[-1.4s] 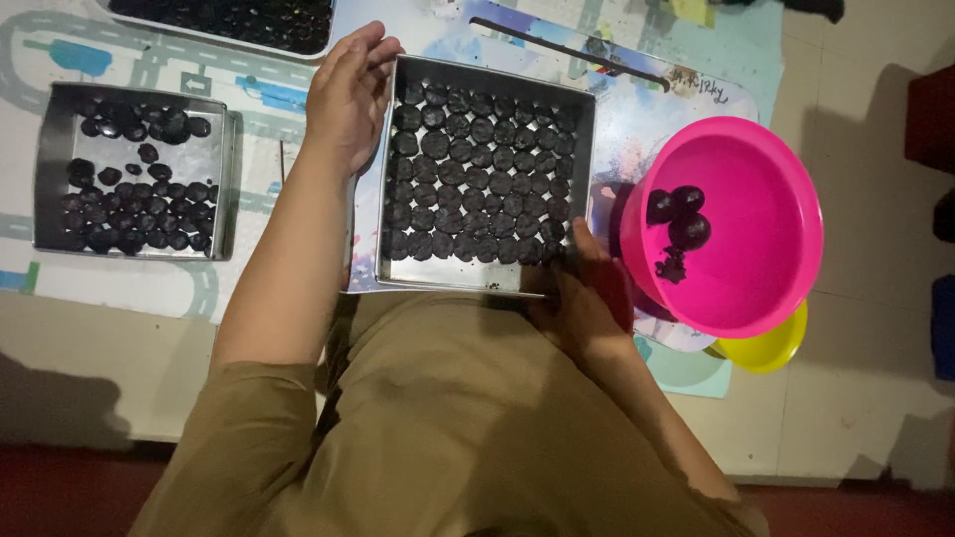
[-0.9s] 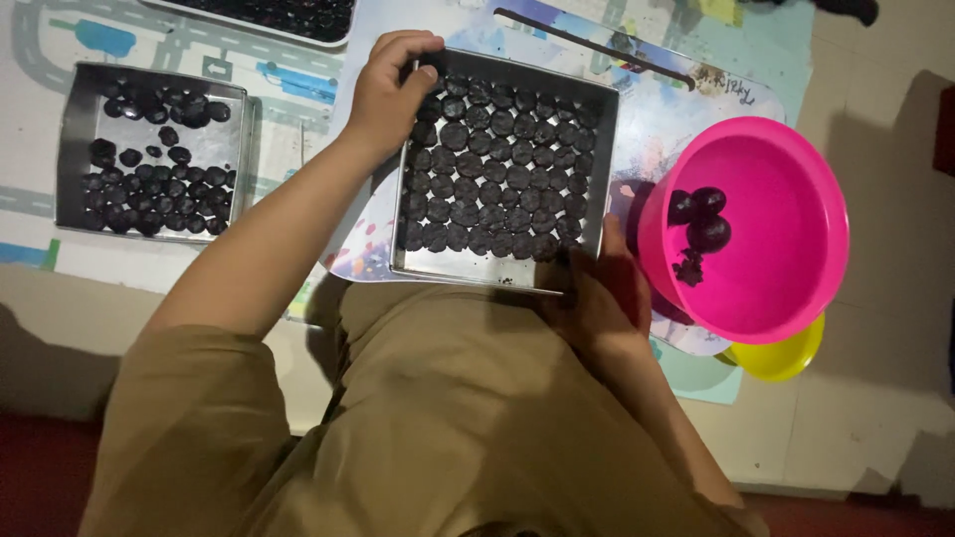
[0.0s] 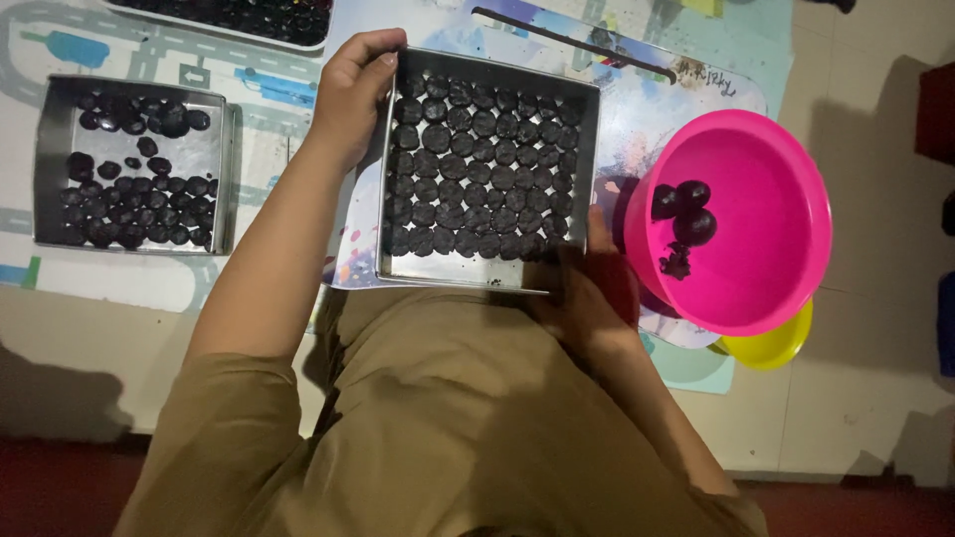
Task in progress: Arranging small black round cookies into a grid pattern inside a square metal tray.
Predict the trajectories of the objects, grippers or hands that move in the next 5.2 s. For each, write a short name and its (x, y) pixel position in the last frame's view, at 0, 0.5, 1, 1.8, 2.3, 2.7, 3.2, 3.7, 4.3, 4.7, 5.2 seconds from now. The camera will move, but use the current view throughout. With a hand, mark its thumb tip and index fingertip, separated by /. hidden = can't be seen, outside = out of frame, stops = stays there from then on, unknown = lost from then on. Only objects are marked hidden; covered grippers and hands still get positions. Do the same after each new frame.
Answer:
left hand: (391, 63)/(403, 38) (387, 63)/(400, 38) (389, 63)/(401, 39) (480, 142)/(485, 109) (501, 174)/(466, 128) (469, 226)/(451, 151) (469, 234)/(442, 168) stops
right hand: (531, 299)/(549, 247) (528, 295)/(558, 223) (528, 303)/(533, 250) (474, 309)/(483, 243) (476, 308)/(485, 245) (477, 309)/(484, 244) (489, 317)/(486, 246) (679, 264)/(683, 222) (655, 263)/(638, 235) (655, 268)/(642, 247) (651, 259)/(660, 224)

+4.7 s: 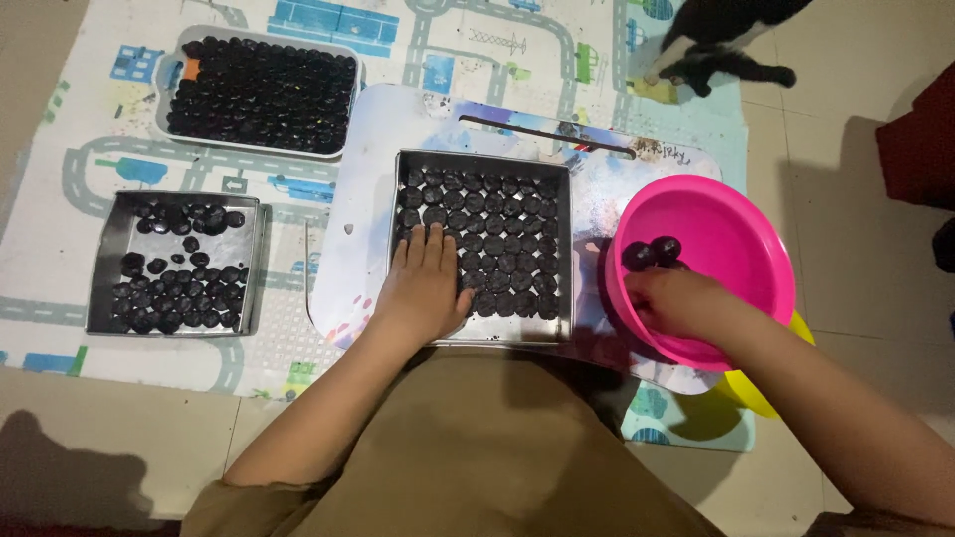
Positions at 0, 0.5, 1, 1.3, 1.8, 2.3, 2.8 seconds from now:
small piece of black cookie dough: hidden (664, 300) (505, 289) (506, 283) stops
left hand: (468, 294)/(444, 241) (466, 296)/(442, 241) (468, 296)/(456, 235) (489, 297)/(493, 249) (492, 296)/(497, 283) (495, 279)/(498, 284) (488, 288)/(493, 276)
right hand: (642, 316)/(629, 298) (628, 303)/(630, 272) (502, 290)/(498, 281) (506, 292)/(502, 268) (510, 284)/(512, 275) (513, 290)/(508, 274) (506, 296)/(503, 268)

